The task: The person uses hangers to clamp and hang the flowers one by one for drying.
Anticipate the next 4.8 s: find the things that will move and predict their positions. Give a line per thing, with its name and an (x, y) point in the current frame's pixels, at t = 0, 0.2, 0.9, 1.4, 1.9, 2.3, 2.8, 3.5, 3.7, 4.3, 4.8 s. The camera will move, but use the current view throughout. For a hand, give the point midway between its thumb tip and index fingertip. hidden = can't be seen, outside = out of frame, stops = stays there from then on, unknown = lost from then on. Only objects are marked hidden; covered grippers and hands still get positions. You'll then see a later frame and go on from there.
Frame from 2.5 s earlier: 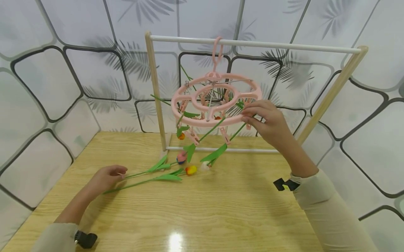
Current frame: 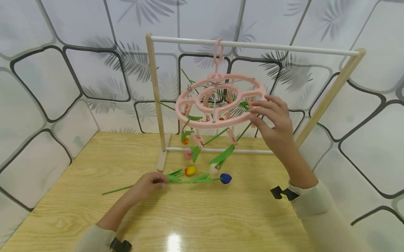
blue artificial tulip: (196, 181) (198, 183) (222, 180) (232, 175) (241, 179) (238, 178) (213, 168) (218, 166) stops
left hand: (167, 183) (170, 185) (190, 176) (198, 170) (202, 169) (198, 170) (196, 172) (216, 167) (216, 167) stops
right hand: (250, 114) (261, 114) (255, 143) (235, 156) (203, 168) (204, 173) (207, 170) (220, 159) (222, 156) (221, 155) unknown

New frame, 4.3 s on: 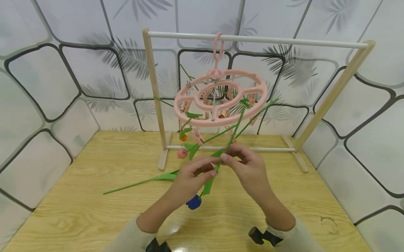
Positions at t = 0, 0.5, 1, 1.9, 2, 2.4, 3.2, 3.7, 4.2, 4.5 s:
pink round clip hanger: (220, 97) (220, 97) (220, 97) (220, 97) (220, 97) (220, 97) (215, 97) (211, 98) (207, 99) (206, 100)

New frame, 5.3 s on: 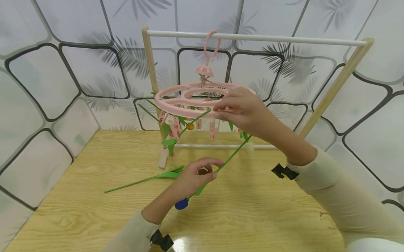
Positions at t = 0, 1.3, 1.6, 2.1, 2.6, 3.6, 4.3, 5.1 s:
blue artificial tulip: (217, 171) (213, 174) (213, 173) (214, 171) (212, 167) (208, 159) (205, 157) (203, 153)
pink round clip hanger: (205, 99) (214, 97) stops
left hand: (221, 168) (218, 170) (219, 169) (219, 167) (216, 163) (216, 155) (212, 153) (211, 149)
right hand: (215, 115) (201, 116) (202, 114) (207, 112) (228, 116) (211, 120) (204, 122) (209, 126)

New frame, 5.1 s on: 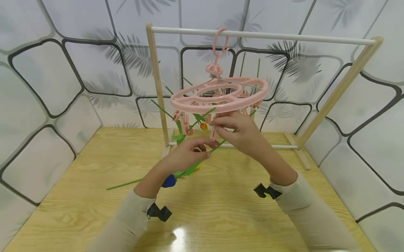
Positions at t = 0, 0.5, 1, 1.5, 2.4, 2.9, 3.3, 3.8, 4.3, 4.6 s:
blue artificial tulip: (207, 153) (206, 150) (209, 149) (210, 149) (210, 148) (208, 147) (207, 146) (209, 138) stops
left hand: (215, 149) (215, 144) (218, 140) (221, 138) (219, 137) (216, 136) (215, 135) (210, 131) stops
right hand: (213, 127) (221, 125) (221, 126) (220, 126) (217, 125) (226, 116) (247, 101) (259, 92) (259, 92) (249, 97)

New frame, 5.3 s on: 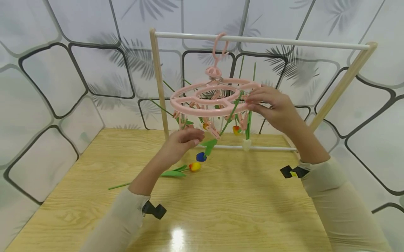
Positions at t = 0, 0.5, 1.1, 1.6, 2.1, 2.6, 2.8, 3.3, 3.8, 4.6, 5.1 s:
yellow-red artificial tulip: (162, 175) (162, 175) (162, 175) (159, 173) (158, 175) (159, 173) (163, 175) (175, 174) (187, 171) (191, 172) (205, 179)
left hand: (202, 138) (183, 157) (155, 169) (147, 175) (150, 178) (150, 177) (152, 178) (163, 178) (174, 175) (178, 175) (192, 180)
right hand: (247, 106) (245, 108) (244, 110) (245, 109) (243, 111) (241, 113) (240, 113) (233, 114) (217, 116) (199, 112) (199, 109)

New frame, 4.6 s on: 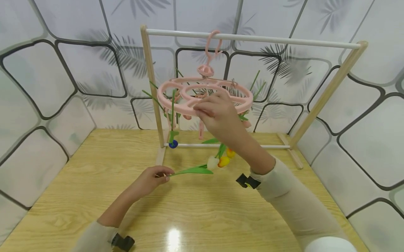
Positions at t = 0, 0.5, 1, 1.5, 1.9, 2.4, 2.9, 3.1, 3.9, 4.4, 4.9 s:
yellow-red artificial tulip: (186, 172) (199, 179) (208, 171) (217, 166) (218, 161) (222, 158) (221, 159) (222, 160) (227, 164) (222, 157) (214, 155)
left hand: (172, 175) (187, 180) (193, 172) (200, 166) (204, 161) (204, 159) (202, 160) (202, 159) (188, 142) (193, 144) (210, 152)
right hand: (194, 111) (193, 108) (197, 106) (212, 123) (210, 148) (206, 155) (202, 159) (202, 161) (212, 157) (222, 152) (221, 144)

